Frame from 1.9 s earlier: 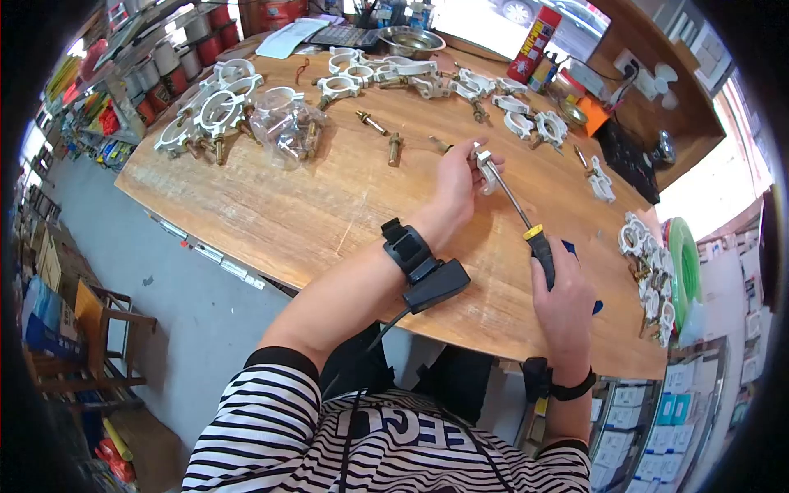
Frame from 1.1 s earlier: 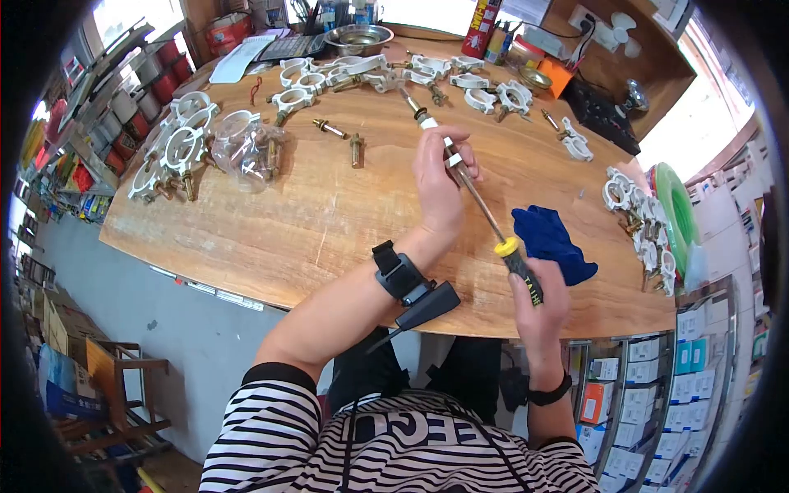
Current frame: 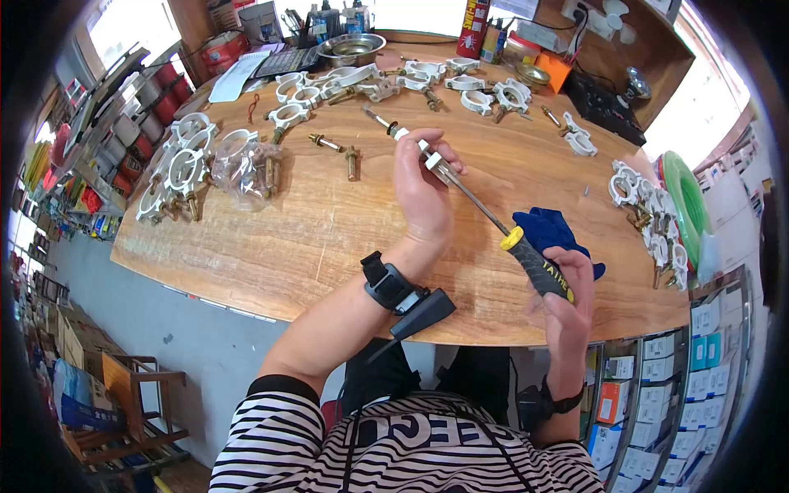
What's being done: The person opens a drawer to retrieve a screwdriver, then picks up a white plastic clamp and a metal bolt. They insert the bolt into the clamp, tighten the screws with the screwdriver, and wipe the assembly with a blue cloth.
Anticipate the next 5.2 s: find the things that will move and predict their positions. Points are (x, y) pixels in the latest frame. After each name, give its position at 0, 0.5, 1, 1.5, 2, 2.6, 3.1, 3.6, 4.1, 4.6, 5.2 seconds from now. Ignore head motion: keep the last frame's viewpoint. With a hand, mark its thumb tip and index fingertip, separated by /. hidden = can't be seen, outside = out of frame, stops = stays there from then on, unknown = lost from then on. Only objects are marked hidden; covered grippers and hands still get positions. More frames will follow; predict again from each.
black and yellow screwdriver: (509, 235) (508, 230) (513, 222) (501, 166) (471, 162) (484, 160) (499, 157) (504, 158) (505, 153) stops
white plastic ring clamp with metal bolt: (425, 153) (418, 151) (413, 147) (382, 141) (367, 133) (381, 136) (394, 137) (399, 137) (401, 134) (405, 136) (409, 136)
left hand: (412, 143)/(437, 135) (406, 139)/(429, 131) (401, 137)/(425, 129) (367, 128)/(384, 118) (348, 123)/(365, 111) (361, 125)/(379, 112) (375, 126)/(394, 111) (383, 127)/(400, 111) (388, 125)/(405, 108) (390, 126)/(406, 110) unknown
right hand: (556, 280)/(565, 249) (558, 288)/(580, 267) (559, 271)/(574, 249) (565, 204)/(573, 176) (547, 185)/(547, 168) (559, 179)/(559, 151) (565, 177)/(567, 155) (580, 172)/(583, 155) (560, 172)/(566, 153) (577, 175)/(583, 151) (583, 170)/(578, 154)

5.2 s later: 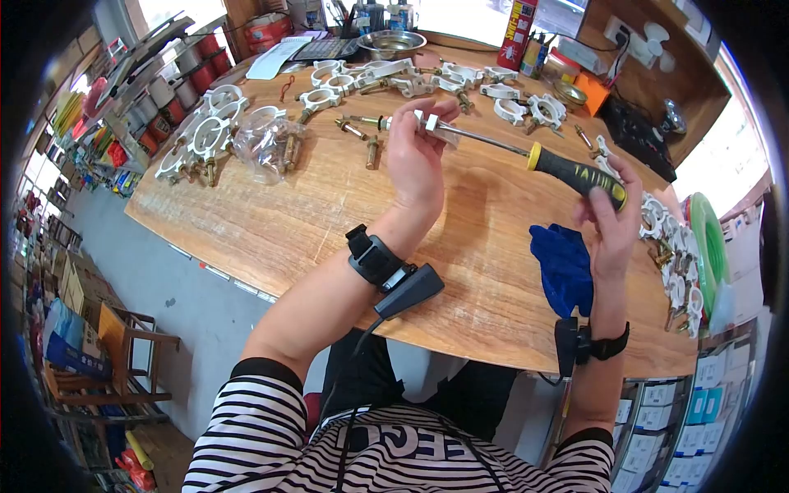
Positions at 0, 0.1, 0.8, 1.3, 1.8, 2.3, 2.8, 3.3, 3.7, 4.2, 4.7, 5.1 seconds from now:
black and yellow screwdriver: (533, 157) (535, 162) (539, 162) (529, 153) (539, 159) (531, 156) (637, 125) (604, 160) (635, 175) (622, 186) (634, 173) (626, 166)
white plastic ring clamp with metal bolt: (428, 125) (429, 125) (431, 124) (421, 119) (424, 118) (415, 111) (400, 114) (507, 178) (532, 194) (524, 202) (519, 201) (527, 210)
right hand: (608, 181)/(604, 165) (597, 189)/(599, 176) (605, 187)/(605, 172) (601, 181)/(605, 160) (600, 196)/(602, 176) (603, 181)/(595, 181) (647, 186)/(609, 157) (556, 207)/(559, 200) (567, 199)/(578, 195) (550, 209)/(572, 201) (560, 204)/(571, 194) (560, 198)/(569, 191)

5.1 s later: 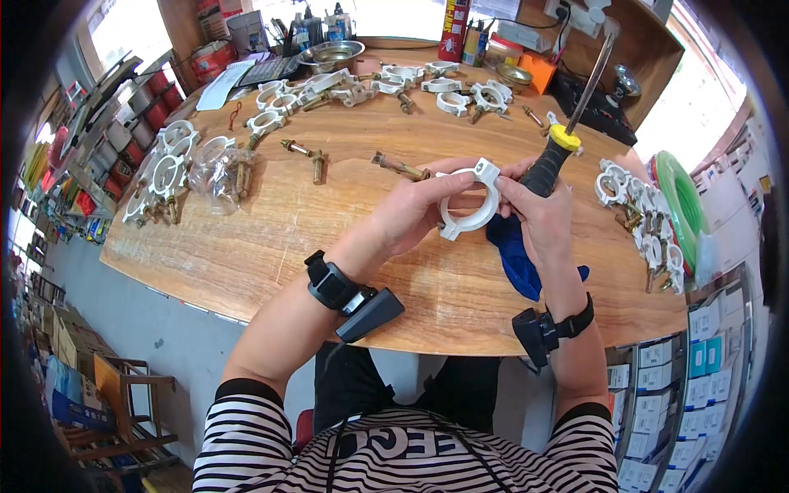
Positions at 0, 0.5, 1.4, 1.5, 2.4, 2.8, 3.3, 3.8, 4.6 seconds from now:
black and yellow screwdriver: (566, 137) (540, 122) (493, 183) (492, 184) (476, 181) (458, 184) (492, 173) (493, 181) (497, 175)
white plastic ring clamp with metal bolt: (467, 200) (419, 163) (365, 140) (365, 139) (344, 161) (325, 158) (337, 168) stops
left hand: (470, 173)/(488, 167) (399, 122)/(445, 122) (351, 99)/(386, 98) (355, 100)/(388, 96) (335, 122)/(368, 121) (303, 120)/(345, 114) (315, 126)/(362, 121) (319, 133)/(362, 123) (324, 142)/(360, 128)
right hand: (500, 182)/(509, 174) (509, 179)/(523, 168) (519, 225)/(533, 200) (520, 226)/(531, 200) (516, 210)/(507, 180) (500, 187)/(483, 182) (524, 175)/(526, 160) (525, 177)/(509, 180) (543, 177)/(532, 163)

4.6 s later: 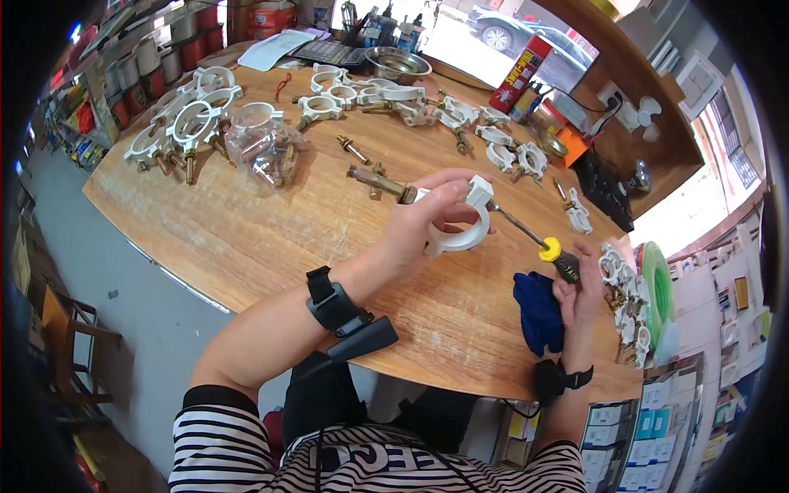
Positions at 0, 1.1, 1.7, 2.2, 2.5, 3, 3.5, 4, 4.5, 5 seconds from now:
black and yellow screwdriver: (547, 248) (555, 244) (551, 243) (550, 243) (537, 242) (535, 261) (545, 269) (550, 278) (545, 283) (560, 273)
white plastic ring clamp with metal bolt: (457, 217) (448, 214) (449, 217) (445, 219) (439, 211) (442, 210) (447, 212) (452, 217) stops
left hand: (461, 184)/(482, 179) (443, 173)/(475, 185) (446, 178)/(475, 190) (444, 183)/(465, 193) (441, 175)/(463, 188) (448, 169)/(470, 191) (461, 170)/(475, 194) (467, 175)/(481, 201) (467, 173)/(485, 200) (463, 171)/(481, 191)
right hand: (585, 262)/(577, 246) (594, 279)/(610, 263) (599, 266)/(595, 251) (599, 275)/(608, 257) (577, 279)/(588, 265) (549, 296)/(557, 274) (553, 300)/(570, 274) (559, 310)/(571, 286) (555, 316)/(560, 295) (567, 300)/(588, 278)

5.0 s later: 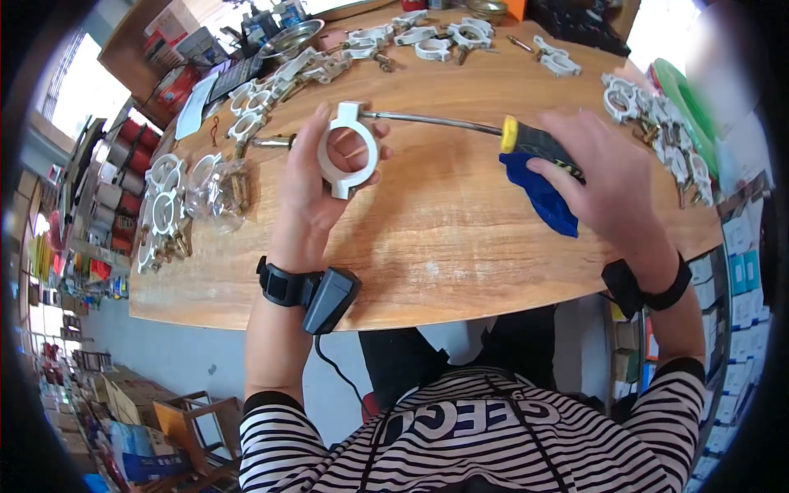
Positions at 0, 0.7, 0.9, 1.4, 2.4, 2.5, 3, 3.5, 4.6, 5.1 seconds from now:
black and yellow screwdriver: (507, 133) (488, 148) (477, 156) (471, 194) (494, 222) (493, 222) (489, 178) (496, 205) (489, 210) (489, 193)
white plastic ring clamp with metal bolt: (346, 150) (334, 145) (333, 151) (329, 159) (344, 163) (339, 164) (338, 161) (341, 163) (338, 164) (310, 167)
left hand: (316, 107)/(364, 106) (286, 99)/(334, 123) (301, 107)/(327, 128) (307, 124)/(315, 139) (323, 123)/(334, 135) (321, 124)/(330, 136) (315, 124)/(323, 141) (324, 128)/(320, 154) (315, 123)/(317, 152) (291, 125)/(289, 170)
right hand: (539, 162)/(549, 120) (532, 184)/(525, 140) (526, 195)/(516, 148) (503, 235)/(504, 189) (518, 258)/(511, 226) (517, 253)/(510, 231) (514, 220)/(525, 182) (513, 241)/(521, 197) (507, 243)/(503, 240) (507, 231)/(481, 210)

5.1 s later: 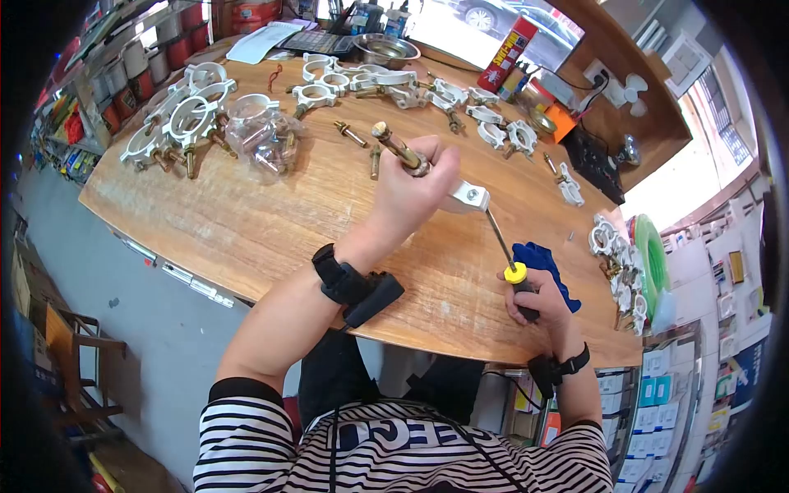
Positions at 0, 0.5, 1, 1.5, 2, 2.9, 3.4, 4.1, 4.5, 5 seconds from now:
black and yellow screwdriver: (514, 269) (518, 268) (523, 258) (516, 220) (499, 234) (482, 227) (490, 205) (494, 226) (501, 206) (503, 211)
white plastic ring clamp with metal bolt: (454, 192) (463, 216) (457, 184) (416, 165) (414, 169) (389, 157) (380, 149) (387, 157) (380, 151) (372, 153)
left hand: (459, 152)/(433, 182) (467, 183)/(443, 200) (449, 142)/(437, 169) (409, 130)/(409, 146) (403, 135)/(406, 153) (382, 119)/(392, 129) (367, 121)/(373, 134) (381, 123)/(383, 138) (368, 121)/(375, 137) (365, 116)/(372, 142)
right hand: (517, 300)/(501, 279) (510, 297)/(504, 272) (514, 287)/(509, 266) (533, 247)/(535, 215) (509, 268)/(508, 237) (496, 270)/(483, 255) (518, 251)/(516, 212) (519, 271)/(505, 229) (524, 245)/(538, 202) (516, 244)/(516, 222)

